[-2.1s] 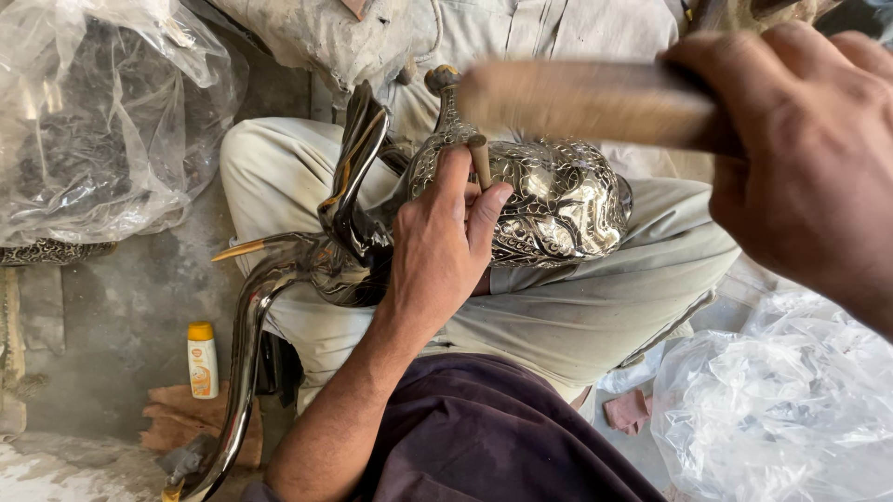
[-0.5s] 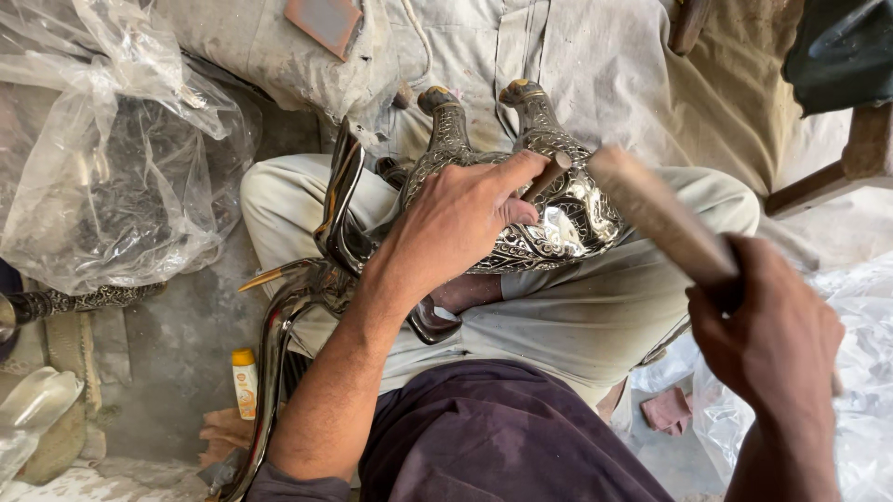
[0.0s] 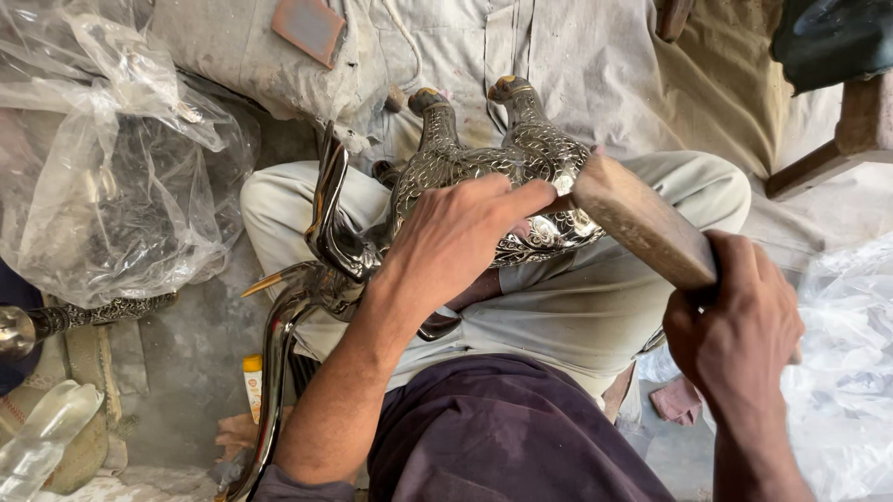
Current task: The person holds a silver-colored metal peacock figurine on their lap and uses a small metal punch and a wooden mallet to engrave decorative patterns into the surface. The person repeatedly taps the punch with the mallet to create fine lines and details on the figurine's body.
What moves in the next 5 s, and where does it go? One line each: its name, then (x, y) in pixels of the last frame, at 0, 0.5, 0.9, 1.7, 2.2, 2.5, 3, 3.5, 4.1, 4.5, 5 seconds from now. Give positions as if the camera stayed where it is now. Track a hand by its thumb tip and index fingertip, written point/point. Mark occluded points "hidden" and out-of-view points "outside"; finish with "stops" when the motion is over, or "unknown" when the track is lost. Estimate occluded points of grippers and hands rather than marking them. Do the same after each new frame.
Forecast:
engraved silver metal animal figurine: (467, 195) (467, 195) (491, 228) (483, 271) (476, 236) (465, 241) stops
small metal punch: (558, 205) (325, 415) (335, 368) (595, 286) (609, 214) (602, 224) (602, 229) (599, 243) (606, 230) (600, 237) (607, 227)
flat wooden mallet: (656, 230) (621, 268) (660, 246) (640, 348) (663, 352) (649, 345) (622, 310) (645, 324) (695, 381) (697, 345) (694, 381)
left hand: (512, 209)/(539, 195) (350, 390)/(344, 365) (348, 393)/(339, 350) (577, 293)/(625, 284) (574, 235)/(625, 211) (567, 226)/(612, 216) (571, 204)/(612, 218) (579, 220)/(602, 231) (574, 201)/(620, 221) (571, 207)/(595, 223) (570, 200)/(608, 213)
right hand: (683, 275)/(702, 245) (572, 313)/(591, 276) (596, 290)/(609, 255) (575, 382)/(615, 357) (603, 392)/(639, 375) (601, 408)/(648, 368) (601, 374)/(646, 327) (619, 371)/(667, 355) (633, 385)/(693, 360) (631, 374)/(701, 350) (658, 385)/(690, 365)

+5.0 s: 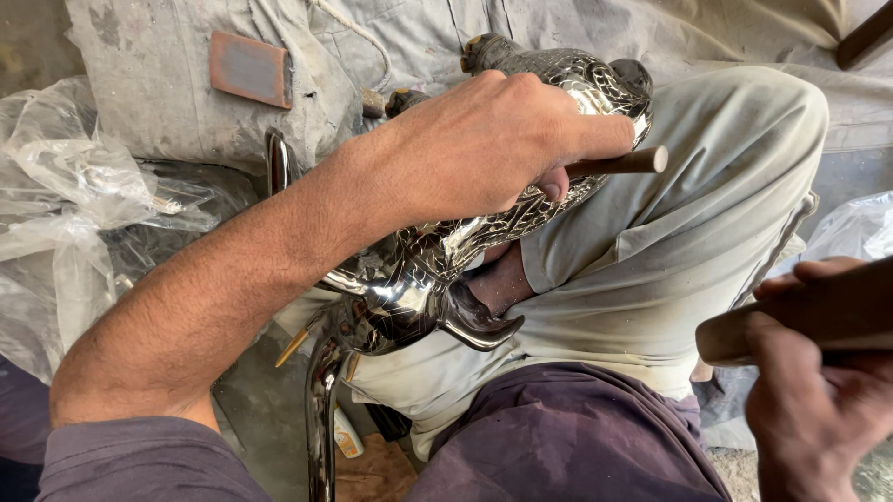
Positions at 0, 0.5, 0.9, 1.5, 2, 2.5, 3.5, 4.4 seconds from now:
small metal punch: (618, 163) (618, 170) (617, 157) (614, 157) (615, 150) (603, 151) (581, 130) (571, 92)
flat wooden mallet: (816, 314) (828, 299) (840, 272) (796, 217) (755, 206) (744, 194) (722, 208) (769, 114)
left hand: (559, 146)/(613, 145) (552, 151)/(613, 151) (552, 150)/(640, 130) (551, 158)/(624, 134) (565, 166)/(618, 126) (555, 155)/(604, 134) (577, 148)/(589, 108) (560, 144)/(567, 78)
right hand: (764, 329)/(804, 294) (745, 306)/(797, 258) (766, 301)/(808, 255) (767, 298)/(815, 225) (761, 296)/(800, 232) (781, 285)/(830, 217) (771, 292)/(807, 196) (694, 246)/(734, 151)

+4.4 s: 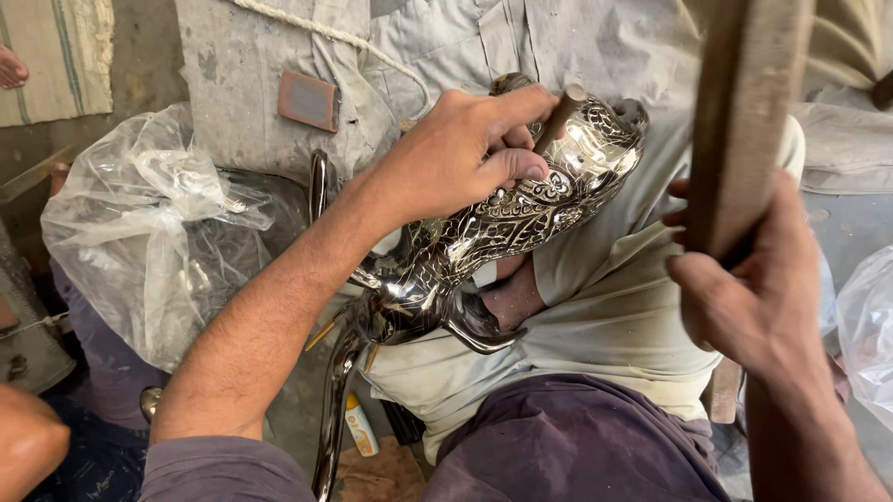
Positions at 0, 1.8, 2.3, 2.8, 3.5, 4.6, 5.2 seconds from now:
engraved silver metal animal figurine: (474, 226) (453, 181) (424, 177) stops
small metal punch: (558, 121) (367, 87) hidden hidden (488, 151) (467, 156) (481, 161)
flat wooden mallet: (739, 139) (643, 105) (692, 102) (776, 109) (727, 33) (659, 54) (719, 48)
left hand: (550, 164)/(554, 111) (399, 115)/(367, 91) unknown
right hand: (682, 259)/(713, 173) (615, 98)/(613, 56) (652, 155)/(683, 110) (727, 206)/(777, 144) (735, 109)/(724, 77) (707, 94)/(686, 60) (676, 91)/(656, 83)

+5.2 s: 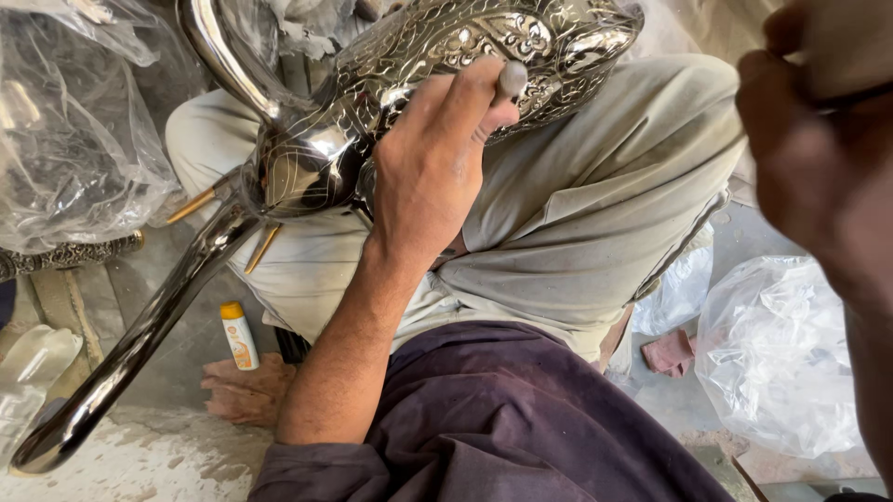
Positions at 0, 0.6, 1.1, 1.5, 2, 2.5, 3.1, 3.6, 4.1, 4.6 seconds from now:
small metal punch: (508, 84) (444, 64) (485, 80) (491, 79) (493, 77) (496, 76) (500, 75) (508, 86) (523, 64) (484, 48)
flat wooden mallet: (848, 53) (728, 57) (675, 30) (690, 10) (865, 12) (651, 57) (815, 32) (681, 48) (695, 71) (744, 54)
left hand: (511, 108)/(501, 69) (484, 83)/(461, 48) (509, 98)/(484, 62) (515, 92)/(493, 65) (517, 91)/(497, 68) (516, 93)/(502, 66) (518, 99)/(507, 64) (523, 101)/(509, 61) (537, 100)/(525, 44) (517, 85)/(491, 56)
right hand: (762, 87)/(760, 67) (805, 112)/(813, 57) (788, 56)/(798, 37) (767, 60)/(774, 6) (785, 37)/outside (780, 56)/outside (805, 71)/outside (799, 99)/outside (790, 112)/(787, 76) (784, 84)/(780, 30)

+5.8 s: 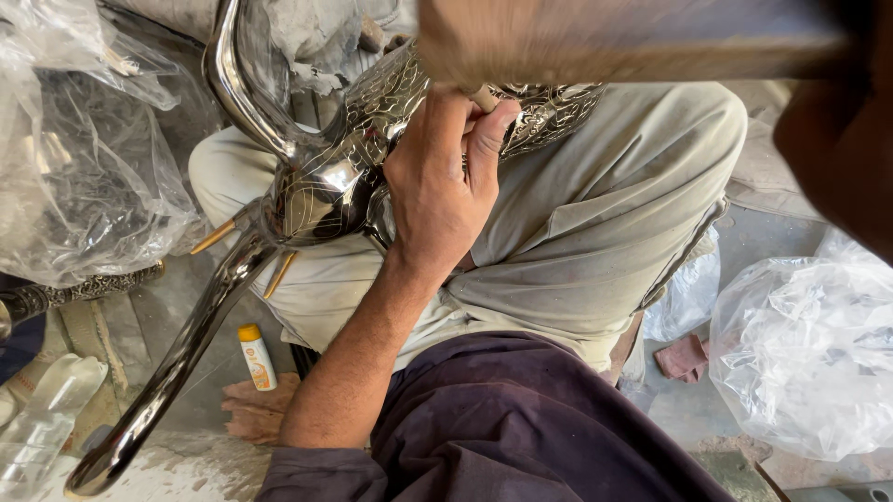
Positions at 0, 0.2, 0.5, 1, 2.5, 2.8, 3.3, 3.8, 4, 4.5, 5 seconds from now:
small metal punch: (483, 99) (490, 107) (487, 86) (489, 93) (523, 71) (533, 52) (532, 50) (521, 35) (565, 51) (582, 49) (583, 57)
flat wooden mallet: (656, 39) (651, 45) (680, 26) (796, 33) (709, 43) (695, 87) (704, 87) (714, 87) (734, 117) (828, 135) (727, 78)
left hand: (512, 110)/(488, 102) (515, 112)/(492, 105) (518, 109)/(493, 90) (514, 114)/(489, 97) (537, 98)/(526, 53) (553, 93)/(544, 20) (548, 95)/(532, 42) (550, 81)/(526, 30) (569, 96)/(569, 0) (562, 98)/(586, 15) (575, 91)/(595, 34)
right hand: (773, 78)/outside (771, 85)/outside (779, 90)/outside (779, 83)/outside (818, 118)/(850, 46) (791, 128)/(802, 67) (793, 107)/(833, 60) (752, 170)/(791, 91) (747, 200)/(782, 97) (800, 175)/(827, 78) (796, 165)/(842, 74)

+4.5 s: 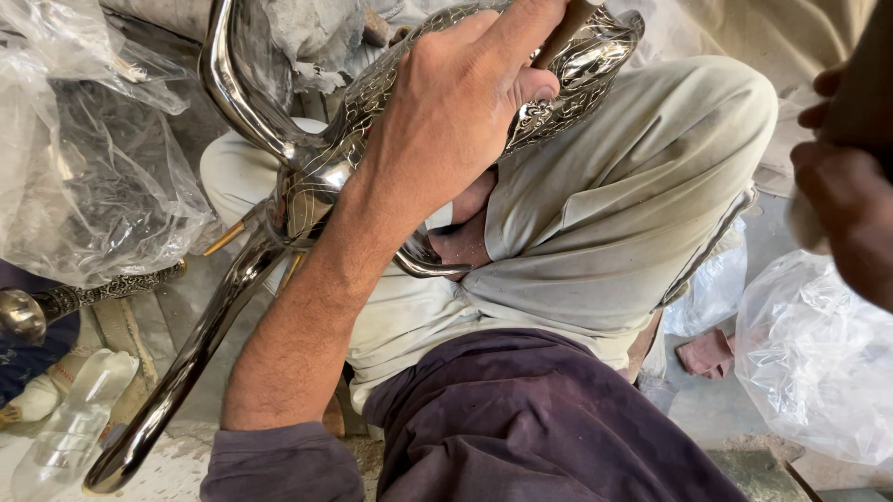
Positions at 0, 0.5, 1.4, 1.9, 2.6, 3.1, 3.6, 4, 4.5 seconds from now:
engraved silver metal animal figurine: (391, 105) (391, 105) (391, 105) (391, 105) (507, 131) (506, 154) (523, 168) (552, 176) (552, 176)
small metal punch: (562, 33) (567, 42) (592, 34) (591, 35) (594, 87) (595, 118) (617, 147) (635, 156) (617, 156)
flat wooden mallet: (858, 105) (737, 50) (890, 77) (800, 84) (663, 232) (655, 210) (633, 198) (733, 245) (655, 215)
left hand: (549, 87)/outside (563, 78)/(576, 16) (562, 82)/(587, 21) (575, 76)/(602, 16) (613, 92)/(668, 39) (567, 150)/(600, 105) (578, 163)/(626, 137) (598, 154)/(662, 158) (586, 168)/(615, 147)
right hand: (828, 151)/(853, 40) (823, 140)/(868, 34) (821, 159)/(884, 55) (803, 166)/(848, 72) (621, 279)/(686, 213) (594, 260)/(646, 226) (596, 223)/(655, 201) (644, 246)/(711, 234) (632, 252)/(692, 244)

